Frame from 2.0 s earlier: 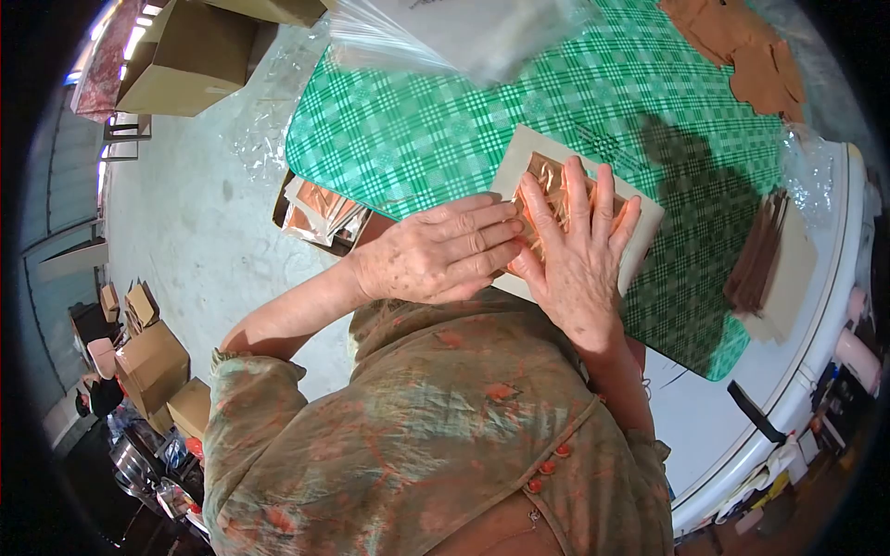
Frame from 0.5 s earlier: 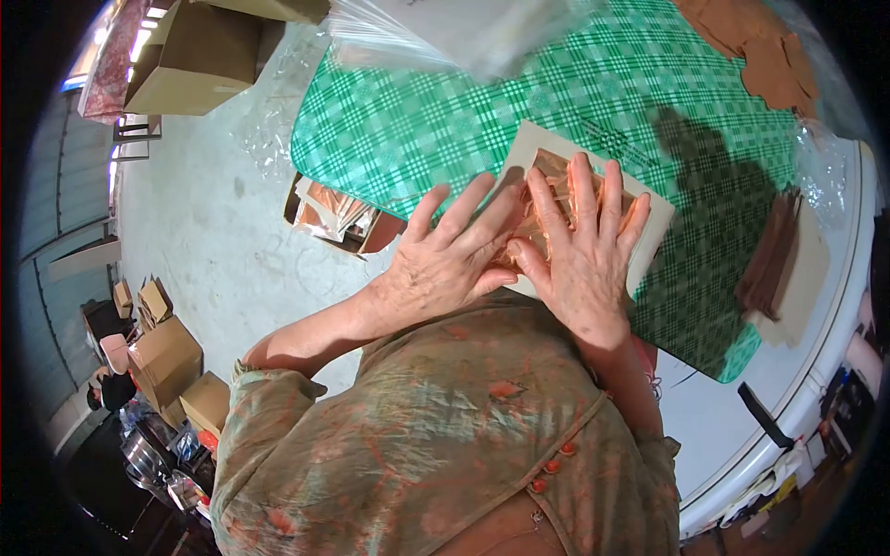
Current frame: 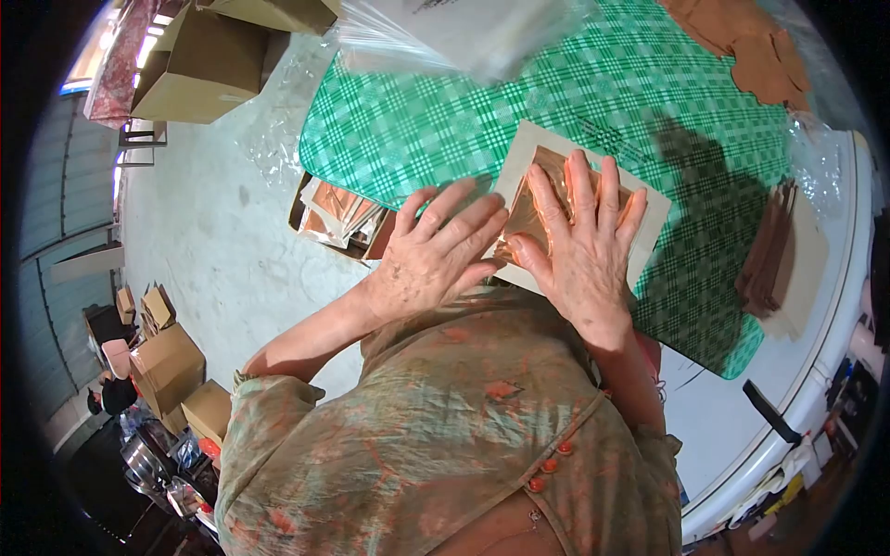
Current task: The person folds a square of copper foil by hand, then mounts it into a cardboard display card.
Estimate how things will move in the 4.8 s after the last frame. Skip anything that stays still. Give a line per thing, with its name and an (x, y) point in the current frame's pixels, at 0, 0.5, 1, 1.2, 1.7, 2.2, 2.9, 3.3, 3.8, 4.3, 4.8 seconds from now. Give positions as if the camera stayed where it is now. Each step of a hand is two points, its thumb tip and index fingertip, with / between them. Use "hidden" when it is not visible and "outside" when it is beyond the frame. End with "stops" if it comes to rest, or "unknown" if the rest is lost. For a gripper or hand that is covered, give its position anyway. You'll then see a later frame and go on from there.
copper foil square: (565, 220) (566, 218) (567, 219) (568, 218) (569, 217) (569, 218) (559, 228) (563, 235) (558, 234) (569, 243) (576, 244)
left hand: (492, 270)/(501, 213) (490, 235)/(514, 193) (502, 248)/(527, 208) (488, 266)/(517, 225) (496, 267)/(512, 235) (508, 254)/(513, 231) (504, 251)/(525, 233) (500, 253)/(519, 235) (487, 273)/(503, 255) (512, 260)/(525, 240) (539, 259)/(557, 242)
right hand: (518, 241)/(536, 171) (515, 245)/(538, 170) (512, 246)/(536, 174) (510, 246)/(535, 174) (511, 247)/(533, 172) (525, 237)/(536, 170) (554, 189)/(568, 169) (533, 185)/(550, 161) (531, 186)/(550, 159) (533, 188)/(548, 159) (533, 174)/(544, 152)

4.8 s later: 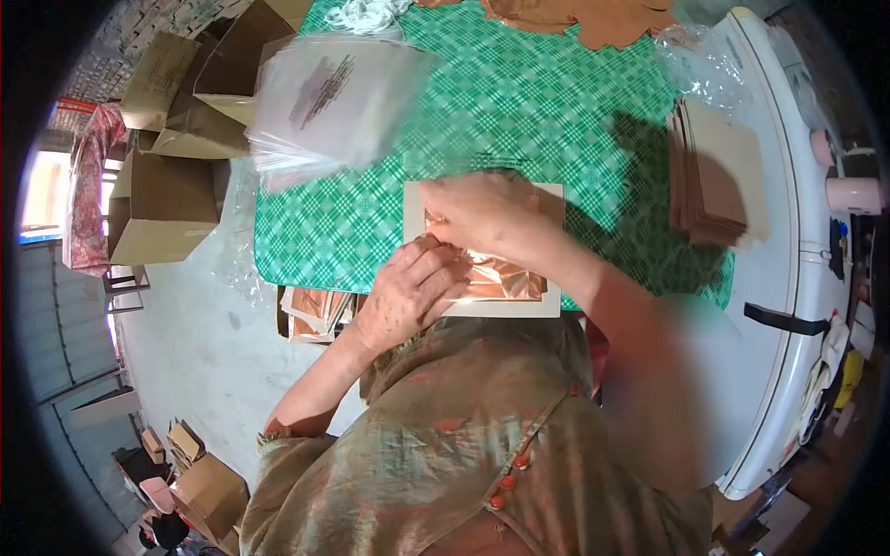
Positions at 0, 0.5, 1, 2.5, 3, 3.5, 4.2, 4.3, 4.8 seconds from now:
copper foil square: (487, 261) (485, 254) (489, 257) (488, 306) (476, 317) (486, 308) (476, 303) (476, 300) (481, 291)
cardboard display card: (484, 250) (484, 250) (484, 256) (488, 303) (479, 312) (488, 302) (478, 296) (478, 293) (482, 284)
clear plastic bag with printed warning: (484, 197) (484, 197) (484, 197) (491, 251) (474, 269) (488, 264) (477, 271) (477, 270) (482, 265)
left hand: (459, 287)/(465, 267) (458, 295)/(464, 274) (473, 291)/(484, 251) (387, 330)/(385, 300) (407, 337)/(413, 319) (413, 336)/(425, 315) (421, 368)/(431, 315) (422, 365)/(432, 319) (421, 354)/(432, 315)
right hand: (430, 221)/(433, 199) (571, 293)/(574, 277) (559, 317)/(572, 301) (548, 315)/(541, 327) (540, 325)/(542, 335) (550, 331)/(542, 322) (541, 338)/(546, 330) (534, 348)/(537, 319) (544, 343)/(537, 320)

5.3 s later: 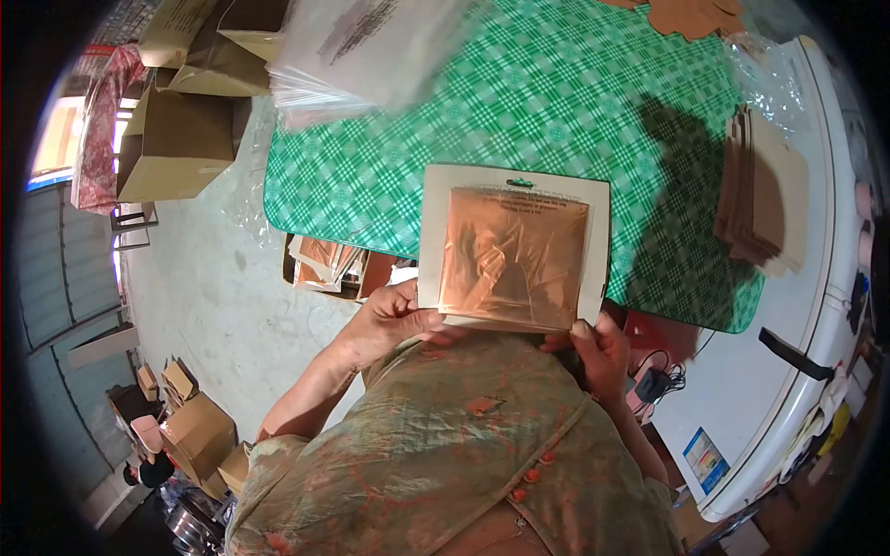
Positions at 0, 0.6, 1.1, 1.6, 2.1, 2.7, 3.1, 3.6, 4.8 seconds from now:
copper foil square: (513, 259) (518, 249) (517, 253) (512, 261) (513, 252) (509, 245) (536, 202) (572, 142) (576, 136)
cardboard display card: (513, 252) (518, 240) (517, 242) (509, 250) (512, 242) (509, 237) (533, 196) (570, 137) (576, 131)
clear plastic bag with printed warning: (515, 235) (519, 231) (519, 236) (511, 244) (512, 239) (509, 237) (533, 199) (570, 141) (576, 136)
left hand: (440, 315)/(457, 293) (440, 312)/(452, 280) (441, 306)/(451, 288) (448, 324)/(458, 289) (443, 306)/(451, 309) (454, 310)/(456, 306) (470, 258)/(471, 263) (488, 232)/(481, 183) (573, 225)/(605, 178)
right hand: (574, 321)/(567, 322) (578, 319)/(571, 317) (574, 321)/(564, 306) (562, 324)/(560, 306) (564, 320)/(563, 318) (563, 316)/(560, 310) (587, 280)/(592, 299) (550, 285)/(565, 252) (599, 268)/(632, 224)

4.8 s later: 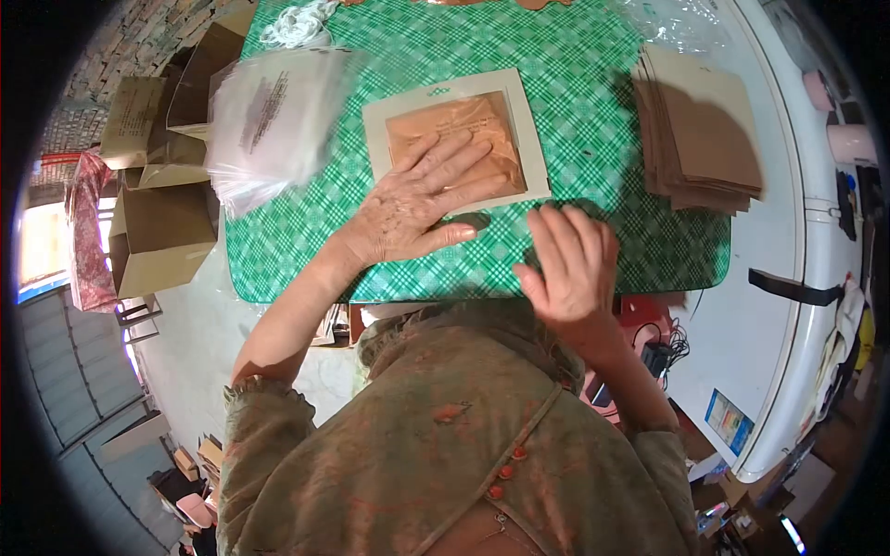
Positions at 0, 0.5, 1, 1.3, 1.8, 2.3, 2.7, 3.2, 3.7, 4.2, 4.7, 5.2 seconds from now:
copper foil square: (455, 150) (455, 154) (455, 161) (455, 161) (455, 161) (455, 161) (455, 161) (437, 220) (434, 226) stops
cardboard display card: (455, 146) (455, 148) (455, 155) (455, 155) (455, 155) (455, 155) (455, 155) (437, 214) (434, 220) stops
clear plastic bag with printed warning: (455, 150) (455, 154) (455, 161) (455, 161) (455, 161) (455, 161) (455, 161) (437, 220) stops
left hand: (476, 235)/(499, 179) (477, 239)/(501, 184) (475, 242)/(505, 189) (475, 241)/(503, 188) (474, 232)/(500, 187) (465, 268)/(497, 204) (420, 321)/(429, 246) (390, 307)/(395, 289) (387, 297)/(387, 284) (386, 298)/(380, 291) (385, 288)/(383, 282) (387, 279)/(383, 265)
right hand: (517, 267)/(534, 215) (547, 250)/(552, 214) (560, 263)/(554, 245) (561, 225)/(557, 219) (523, 297)/(527, 299) (544, 351)/(549, 320) (544, 313)/(533, 264) (535, 303)/(520, 284) (522, 284)/(524, 277) (519, 290)/(523, 286) (514, 282)/(523, 282) (510, 273)/(520, 275)

